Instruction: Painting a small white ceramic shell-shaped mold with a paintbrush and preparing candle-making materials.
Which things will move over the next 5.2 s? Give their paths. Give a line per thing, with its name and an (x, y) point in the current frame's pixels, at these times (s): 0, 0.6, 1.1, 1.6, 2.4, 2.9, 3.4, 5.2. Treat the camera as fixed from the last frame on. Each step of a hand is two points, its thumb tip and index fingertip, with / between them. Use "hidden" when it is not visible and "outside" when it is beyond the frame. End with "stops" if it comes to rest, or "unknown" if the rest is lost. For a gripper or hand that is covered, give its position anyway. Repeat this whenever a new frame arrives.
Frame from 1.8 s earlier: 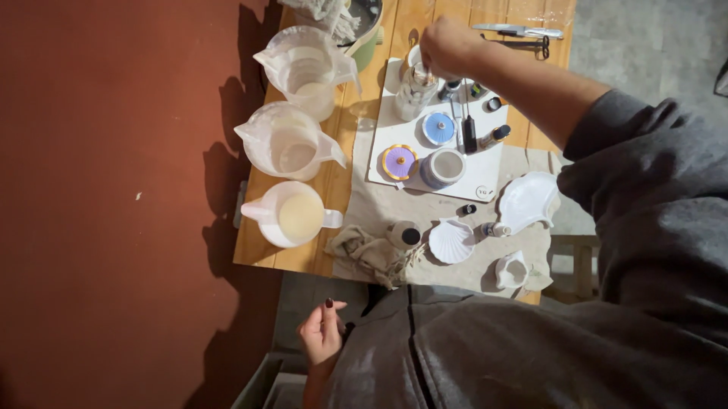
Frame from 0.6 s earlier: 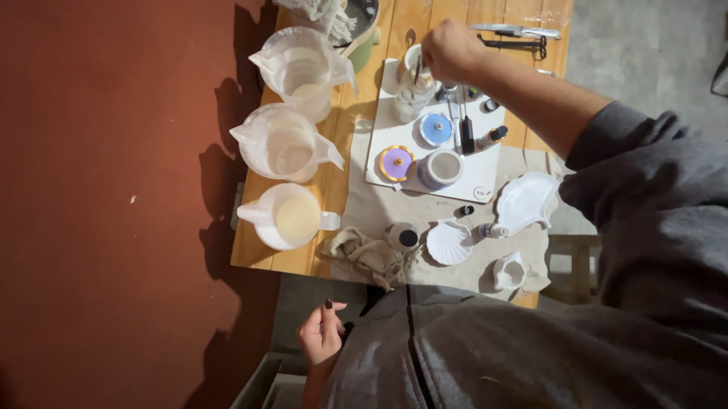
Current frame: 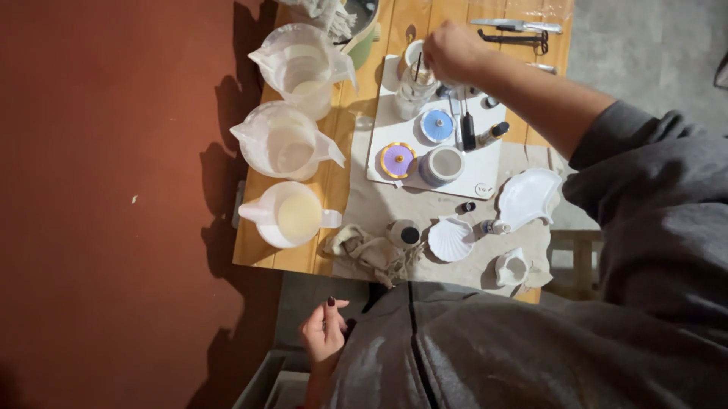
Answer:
thin red-handled paintbrush: (417, 68) (430, 76) (429, 71) (472, 48) (432, 277) (431, 272) (422, 289) (434, 83)
crumpled beige rag: (369, 251) (369, 251) (369, 251) (369, 251) (387, 284) (386, 281) (383, 278) (377, 283)
left hand: (331, 302)/(344, 305) (330, 300)/(342, 302) (331, 301)/(343, 303) (337, 295)/(343, 294) (368, 283)/(364, 270) (365, 269)/(362, 268) (363, 305)/(367, 284) (357, 297)/(362, 291)
right hand: (430, 58)/(436, 61) (438, 63)/(438, 70) (437, 51)/(439, 48) (529, 24)/(527, 28) (478, 281)/(472, 279) (474, 276)/(469, 277) (456, 297)/(447, 296) (442, 68)/(443, 62)

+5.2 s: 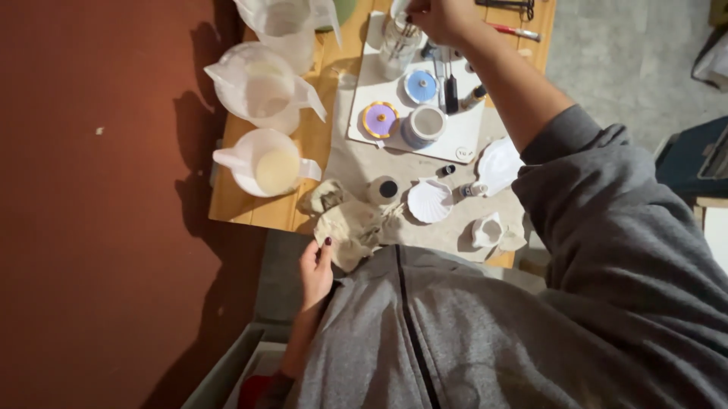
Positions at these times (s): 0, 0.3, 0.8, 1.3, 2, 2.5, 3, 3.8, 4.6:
thin red-handled paintbrush: (405, 28) (403, 33) (402, 36) (401, 37) (398, 41) (399, 42) (405, 34) (406, 25) (406, 39)
left hand: (327, 241)/(333, 237) (325, 238)/(330, 231) (318, 235)/(328, 233) (314, 241)/(321, 239) (311, 240)/(318, 235) stops
right hand: (413, 12)/(414, 6) (412, 20)/(408, 14) (415, 21)/(408, 21) (407, 19)/(415, 19) (402, 24)/(412, 20) (403, 26)/(411, 21) (408, 24)/(413, 22) (413, 13)/(418, 11) (411, 22)/(418, 18)

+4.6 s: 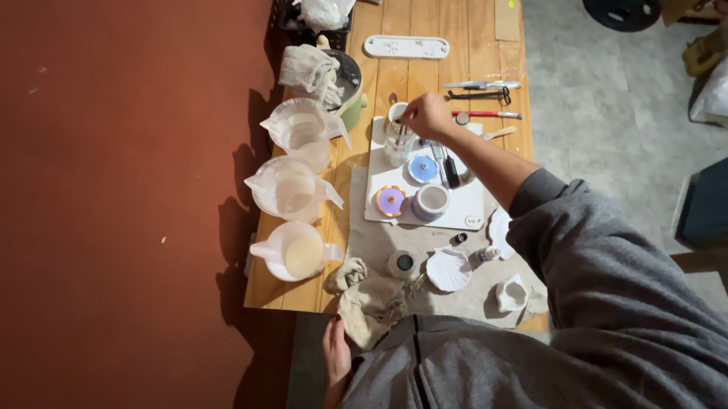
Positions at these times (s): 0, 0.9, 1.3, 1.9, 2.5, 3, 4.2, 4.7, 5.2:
thin red-handled paintbrush: (400, 132) (430, 131) (389, 291) (399, 295) (400, 299) (405, 298) (391, 303) (397, 303) (479, 170)
crumpled beige rag: (369, 308) (365, 313) (362, 300) (360, 298) (359, 301) (351, 308) (354, 296) (347, 291) (347, 291)
left hand: (339, 319)/(344, 311) (345, 319)/(357, 306) (351, 311)/(355, 296) (362, 305)/(359, 302) (361, 311)/(359, 301) (344, 316)/(338, 301) (366, 305)/(362, 297) (353, 307)/(350, 299) (341, 307)/(338, 296)
right hand: (402, 119)/(407, 115) (471, 127)/(468, 129) (429, 280)/(424, 282) (431, 284)/(428, 287) (436, 284)/(433, 288) (444, 283)/(440, 287) (415, 303)/(407, 303) (428, 303)/(421, 302) (474, 156)/(471, 157)

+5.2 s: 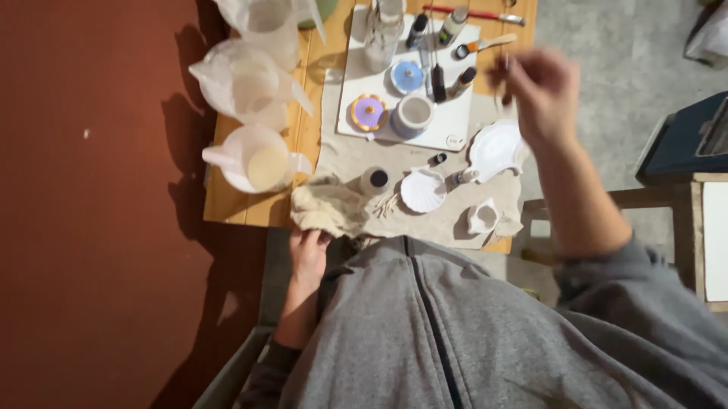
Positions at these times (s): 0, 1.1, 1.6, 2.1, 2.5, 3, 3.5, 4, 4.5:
thin red-handled paintbrush: (503, 85) (401, 23) (403, 23) (400, 26) (402, 13) (401, 25) (410, 7) outside (371, 208)
left hand: (320, 224)/(318, 213) (330, 229)/(327, 216) (330, 230)/(329, 217) (331, 232)/(331, 219) (331, 232)/(330, 220) (332, 232)/(331, 219) (331, 235)/(331, 222) (314, 227)/(324, 215) (341, 221)/(338, 209)
right hand: (501, 66)/(496, 66) (410, 10)/(406, 8) (414, 8)/(409, 5) (410, 10)/(408, 6) (413, 1)/outside (411, 10)/(407, 7) outside outside (416, 200)/(413, 204)

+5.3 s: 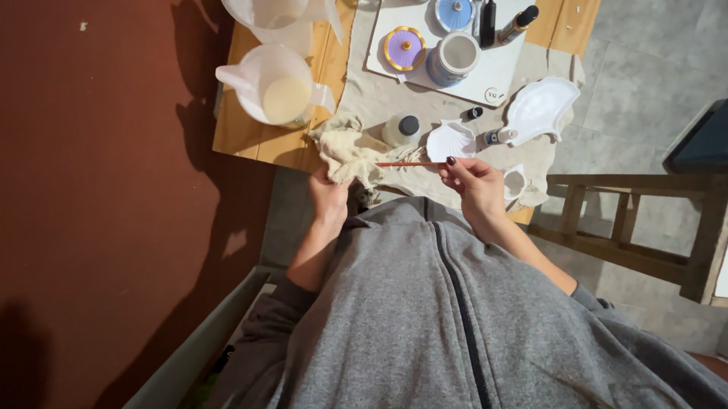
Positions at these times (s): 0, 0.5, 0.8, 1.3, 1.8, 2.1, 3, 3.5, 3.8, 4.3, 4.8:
thin red-handled paintbrush: (409, 165) (405, 163) (412, 165) (407, 164) (406, 170) (405, 170) (446, 171) outside outside (649, 112) (571, 64)
small dark blue paint bottle: (499, 136) (499, 136) (499, 136) (499, 136) (499, 136) (499, 136) (499, 136) (499, 136) (499, 136) (520, 153) (496, 172)
left hand: (354, 167)/(347, 155) (347, 167)/(342, 158) (338, 172)/(331, 154) (352, 174)/(344, 155) (351, 172)/(343, 159) (345, 165)/(337, 154) (345, 158)/(338, 148) (357, 163)/(360, 156) (489, 187)/(495, 167) (531, 158)/(536, 139) (511, 176)/(509, 156)
right hand: (453, 162)/(449, 164) (452, 163)/(447, 166) (462, 167)/(456, 164) (457, 167)/(453, 162) (455, 170)/(453, 164) (442, 177)/(442, 168) (481, 182)/(474, 178) outside outside (652, 132)/(657, 121) (568, 73)/(567, 60)

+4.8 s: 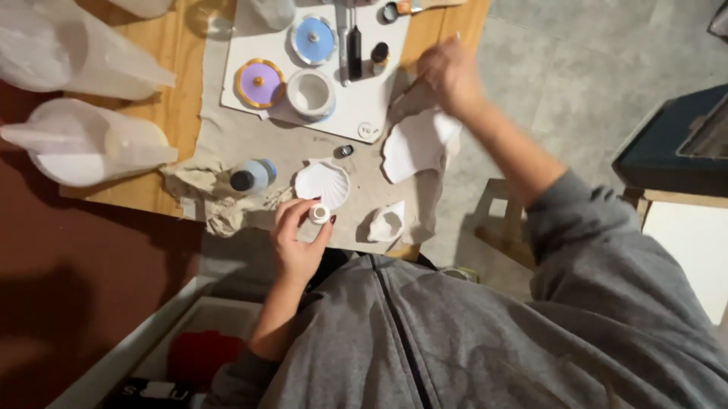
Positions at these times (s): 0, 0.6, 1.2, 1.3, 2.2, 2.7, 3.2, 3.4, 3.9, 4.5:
thin red-handled paintbrush: (414, 83) (369, 60) (369, 60) (369, 60) (369, 60) (369, 60) (369, 60) (369, 60) (369, 60) (407, 41)
small dark blue paint bottle: (317, 216) (334, 200) (279, 191) (259, 179) (121, 67) (146, 24) (205, 94) (204, 109) (194, 97) (194, 97)
small black bottle cap: (345, 150) (362, 181) (300, 195) (282, 184) (99, 56) (155, 0) (197, 87) (193, 89) (185, 93) (185, 93)
translucent bottle with black lid: (253, 176) (253, 176) (253, 176) (253, 176) (253, 176) (253, 176) (204, 129) (203, 131) (197, 123) (197, 123)
left hand: (328, 221)/(315, 204) (335, 217)/(320, 193) (259, 224)/(268, 197) (237, 216)/(253, 192) (73, 109)/(51, 64) (144, 112)/(59, 59) (211, 146)/(177, 118) (212, 143)/(174, 119) (172, 186)/(137, 168) (207, 203)/(206, 199)
right hand: (420, 91)/(413, 78) (366, 200)/(353, 183) (286, 230)/(263, 222) (258, 221)/(236, 206) (18, 101)/outside (104, 27)/outside (177, 99)/(174, 92) (183, 107)/(174, 102) (315, 44)/(300, 19) (394, 43)/(415, 48)

